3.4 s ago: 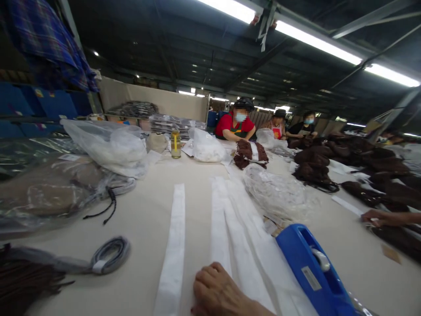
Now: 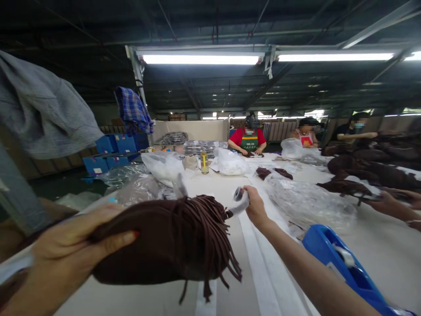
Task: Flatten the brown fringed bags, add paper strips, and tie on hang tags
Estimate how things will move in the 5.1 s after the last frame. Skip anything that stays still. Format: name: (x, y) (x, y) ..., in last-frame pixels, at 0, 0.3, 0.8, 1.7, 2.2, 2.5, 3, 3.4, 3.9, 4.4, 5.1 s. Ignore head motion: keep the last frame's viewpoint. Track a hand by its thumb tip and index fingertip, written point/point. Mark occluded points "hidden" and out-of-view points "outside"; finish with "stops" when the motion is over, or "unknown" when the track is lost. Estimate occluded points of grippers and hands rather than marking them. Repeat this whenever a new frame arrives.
brown fringed bag: (164, 241) (207, 282) (208, 284) (212, 278) (211, 273) (211, 272) (209, 266) (206, 264) (207, 264) (208, 262) (209, 261)
right hand: (244, 195)/(239, 192) (261, 233)/(251, 226) (245, 278)/(243, 279) (235, 263)/(233, 259) (244, 253)/(244, 252) (251, 273)/(246, 263) (240, 258)/(239, 252) (238, 268)/(245, 262) (237, 268)/(240, 262) (235, 257)/(240, 248) (231, 256)/(237, 256)

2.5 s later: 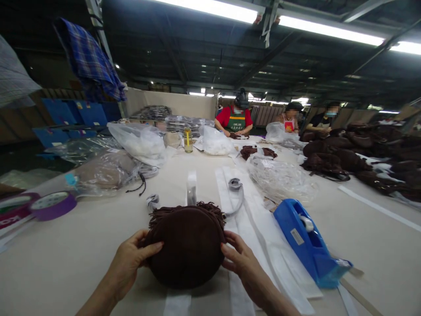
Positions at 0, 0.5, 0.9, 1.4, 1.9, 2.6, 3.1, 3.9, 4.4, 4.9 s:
brown fringed bag: (187, 246) (184, 241) (182, 238) (183, 238) (184, 236) (185, 235) (185, 233) (185, 238) (186, 237) (183, 239)
left hand: (165, 242)/(159, 238) (158, 240)/(156, 239) (156, 235)/(136, 241) (152, 243)/(138, 244) (158, 235)/(153, 228) (153, 236)/(148, 239) (156, 229)/(147, 231) (153, 241)/(156, 240) (151, 255)/(152, 263) (153, 257)/(154, 263)
right hand: (226, 244)/(222, 235) (216, 232)/(216, 226) (214, 240)/(221, 235) (213, 240)/(217, 235) (212, 230)/(217, 222) (208, 230)/(214, 229) (208, 225)/(216, 225) (211, 238)/(213, 234) (226, 256)/(218, 255) (207, 268)/(192, 244)

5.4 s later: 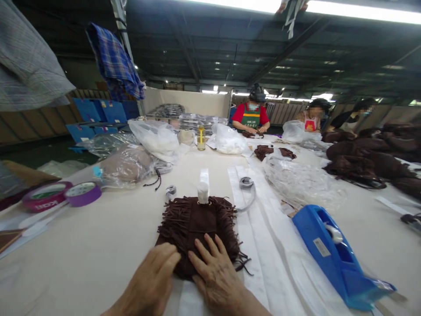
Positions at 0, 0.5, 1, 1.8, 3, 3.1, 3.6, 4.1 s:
left hand: (172, 264)/(187, 252) (208, 265)/(207, 242) (189, 263)/(188, 241) (193, 231)/(191, 217) (192, 232)/(191, 217) (192, 232)/(191, 217) (194, 239)/(206, 229) (184, 266)/(205, 248)
right hand: (198, 277)/(189, 253) (229, 251)/(228, 236) (199, 249)/(201, 232) (223, 237)/(224, 225) (220, 206)/(220, 199) (225, 206)/(228, 198) (185, 303)/(185, 297) (197, 291)/(190, 295)

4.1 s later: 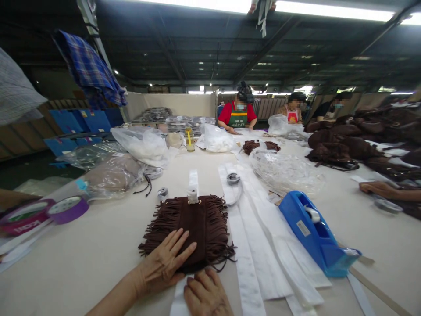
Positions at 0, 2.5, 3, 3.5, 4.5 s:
long white paper strip: (180, 297) (197, 298) (197, 298) (197, 298) (197, 287)
white paper sheet: hidden hidden hidden (169, 306) (202, 259)
left hand: (177, 267)/(196, 246) (181, 265)/(197, 247) (173, 254)/(192, 243) (169, 247)/(193, 240) (179, 265)/(195, 244)

